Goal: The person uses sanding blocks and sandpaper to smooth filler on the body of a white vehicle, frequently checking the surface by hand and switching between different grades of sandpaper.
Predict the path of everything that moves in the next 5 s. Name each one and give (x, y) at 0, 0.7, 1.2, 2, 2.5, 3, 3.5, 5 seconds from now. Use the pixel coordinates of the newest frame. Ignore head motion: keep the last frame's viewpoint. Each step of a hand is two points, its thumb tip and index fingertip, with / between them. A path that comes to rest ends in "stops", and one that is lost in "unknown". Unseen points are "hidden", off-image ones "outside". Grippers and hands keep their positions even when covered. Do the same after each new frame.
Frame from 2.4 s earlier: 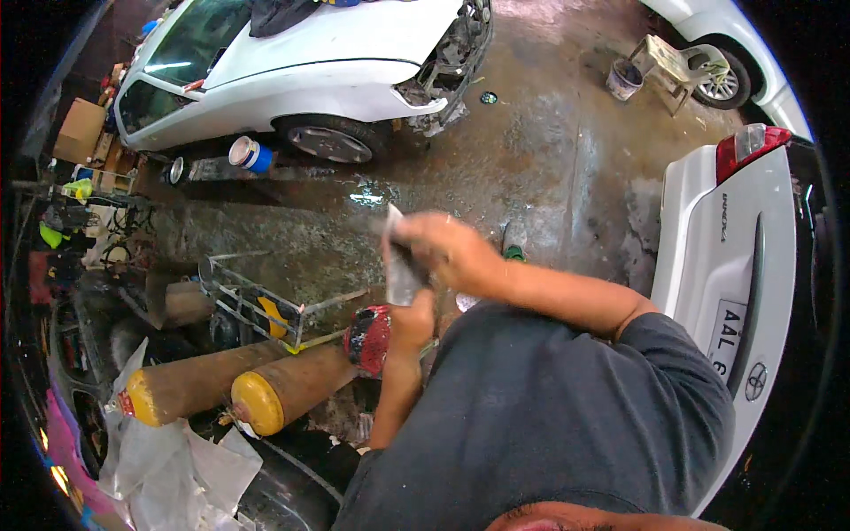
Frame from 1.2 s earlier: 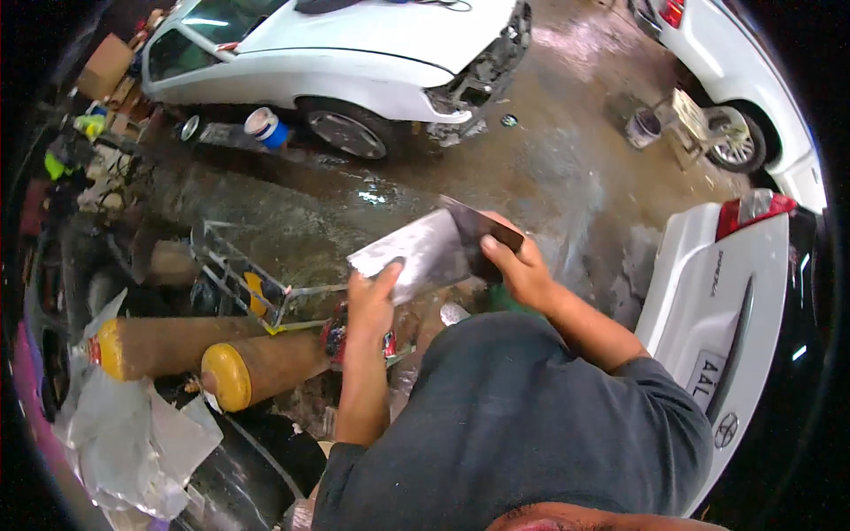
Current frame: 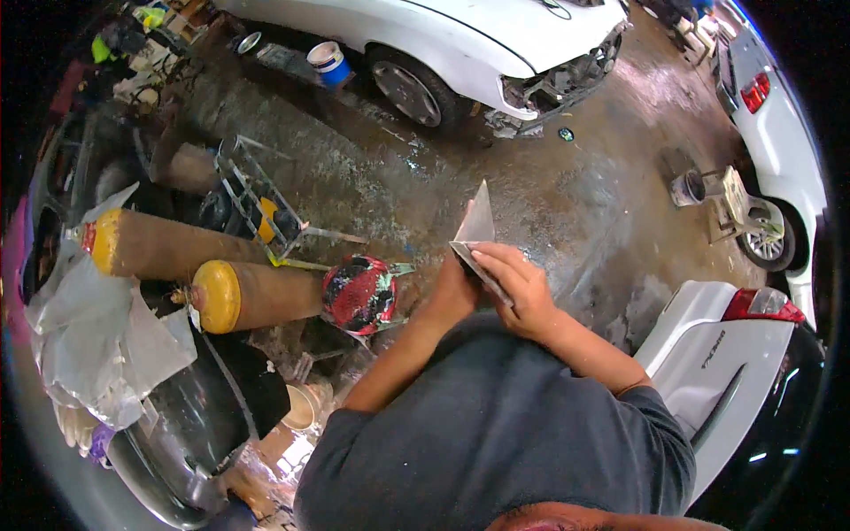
pale metal putty spreader: (477, 223) (474, 240) (527, 237) (347, 314) (325, 369) (321, 389) (325, 393) (627, 200)
dark metal putty spreader: (481, 272) (506, 233) (541, 207) (429, 308) (428, 279) (388, 295) (380, 285) (642, 236)
left hand: (498, 269)/(482, 216) (496, 264)/(469, 232) (537, 293)/(517, 249) (356, 333)/(349, 329) (324, 376)/(325, 368) (321, 396)/(321, 386) (324, 401)/(327, 393) (626, 236)/(625, 198)
right hand: (491, 271)/(481, 246) (514, 250)/(489, 226) (532, 201)/(519, 190) (413, 286)/(409, 258) (414, 263)/(410, 233) (367, 281)/(360, 251) (359, 271)/(350, 240) (644, 249)/(658, 219)

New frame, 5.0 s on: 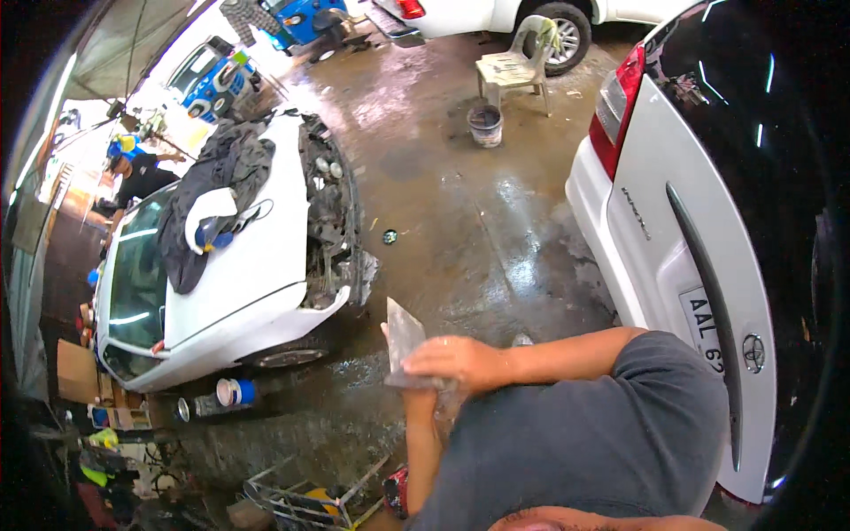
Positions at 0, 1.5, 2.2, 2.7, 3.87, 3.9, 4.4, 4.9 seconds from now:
pale metal putty spreader: (404, 337) (372, 188) (353, 163) (426, 140) (420, 142) (412, 138) (420, 134) (412, 143)
dark metal putty spreader: (420, 380) (374, 173) (361, 157) (430, 107) (420, 116) (423, 127) (424, 109) (442, 109)
left hand: (434, 358)/(404, 335) (381, 190)/(370, 178) (373, 175)/(353, 155) (429, 151)/(417, 122) (424, 144)/(408, 124) (425, 143)/(407, 126) (429, 141)/(406, 120) (411, 143)/(397, 141)
right hand: (440, 368)/(409, 358) (375, 171)/(372, 169) (363, 165)/(353, 147) (428, 126)/(421, 109) (428, 129)/(416, 109) (426, 134)/(412, 116) (422, 126)/(413, 112) (443, 111)/(437, 114)

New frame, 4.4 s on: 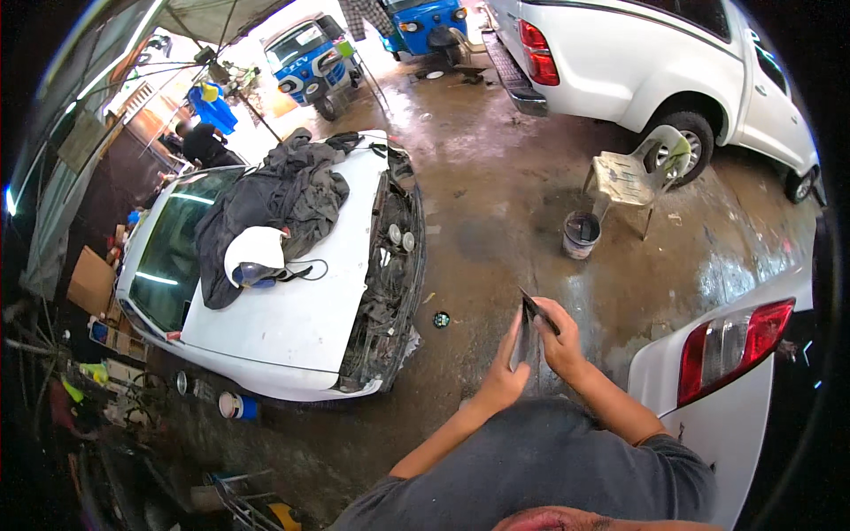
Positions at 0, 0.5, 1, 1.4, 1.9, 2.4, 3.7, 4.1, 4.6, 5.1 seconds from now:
pale metal putty spreader: (521, 339) (507, 332) (516, 323) (510, 320) (525, 341) (523, 353) (494, 303) (522, 301) (532, 348) (552, 331)
dark metal putty spreader: (539, 313) (559, 300) (516, 346) (507, 349) (546, 306) (563, 296) (531, 359) (550, 333) (558, 355) (574, 341)
left hand: (527, 352)/(512, 309) (505, 337)/(490, 315) (533, 355)/(521, 314) (518, 357)/(510, 311) (523, 363)/(523, 316) (512, 357)/(518, 342) (487, 323)/(489, 315) (503, 340)/(515, 329) (515, 355)/(508, 369) (478, 318)/(492, 320)
right hand: (528, 336)/(525, 313) (559, 310)/(549, 300) (533, 350)/(521, 324) (528, 344)/(516, 324) (537, 326)/(532, 301) (564, 308)/(559, 285) (530, 332)/(536, 307) (560, 302)/(551, 301) (559, 336)/(557, 333) (577, 322)/(570, 317)

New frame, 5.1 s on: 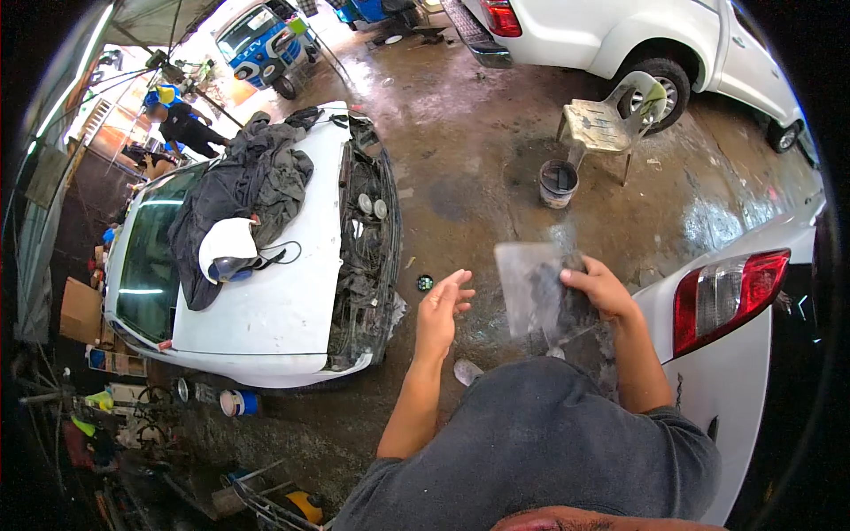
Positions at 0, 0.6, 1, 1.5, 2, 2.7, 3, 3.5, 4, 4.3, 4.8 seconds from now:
pale metal putty spreader: (534, 288) (534, 231) (538, 232) (515, 250) (537, 251) (503, 317) (493, 356) (523, 317) (502, 317) (511, 309) (498, 293)
dark metal putty spreader: (558, 297) (534, 271) (538, 272) (515, 292) (504, 308) (485, 281) (484, 282) (499, 306) (494, 272) (495, 283) (480, 296)
left hand: (453, 282)/(469, 282) (518, 330)/(522, 328) (522, 365)/(535, 358) (510, 331)/(513, 310) (498, 325)/(501, 303) (497, 313)/(478, 272) (501, 313)/(480, 265) (508, 336)/(493, 285) (510, 314)/(488, 267) (507, 318)/(490, 274) (489, 322)/(470, 279)
right hand: (559, 277)/(551, 272) (559, 255)/(549, 242) (564, 254)/(552, 243) (540, 271)/(530, 258) (557, 259)/(547, 247) (502, 329)/(489, 305) (494, 369)/(481, 348) (519, 321)/(511, 299) (505, 338)/(491, 314) (512, 321)/(499, 295) (498, 314)/(481, 291)

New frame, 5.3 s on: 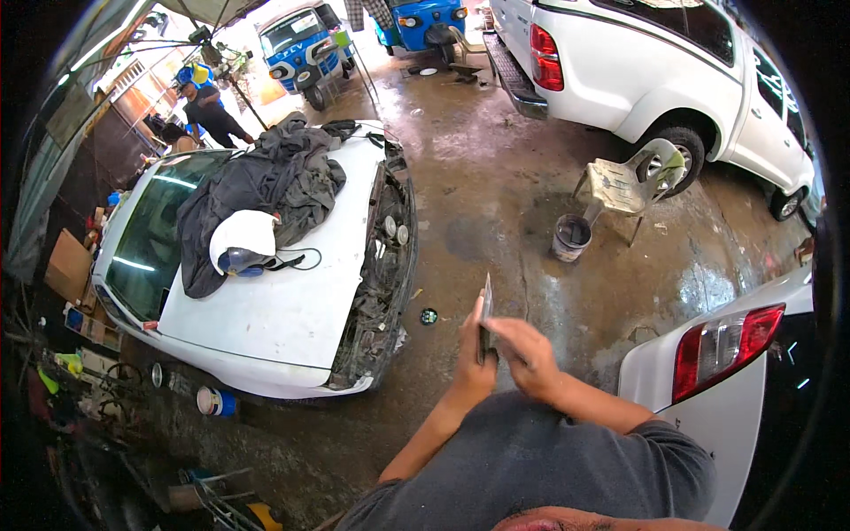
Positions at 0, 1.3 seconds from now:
pale metal putty spreader: (507, 342) (424, 347)
dark metal putty spreader: (485, 319) (420, 315)
left hand: (491, 351)/(481, 300) (433, 348)/(413, 306)
right hand: (508, 338)/(496, 317) (426, 361)/(407, 336)

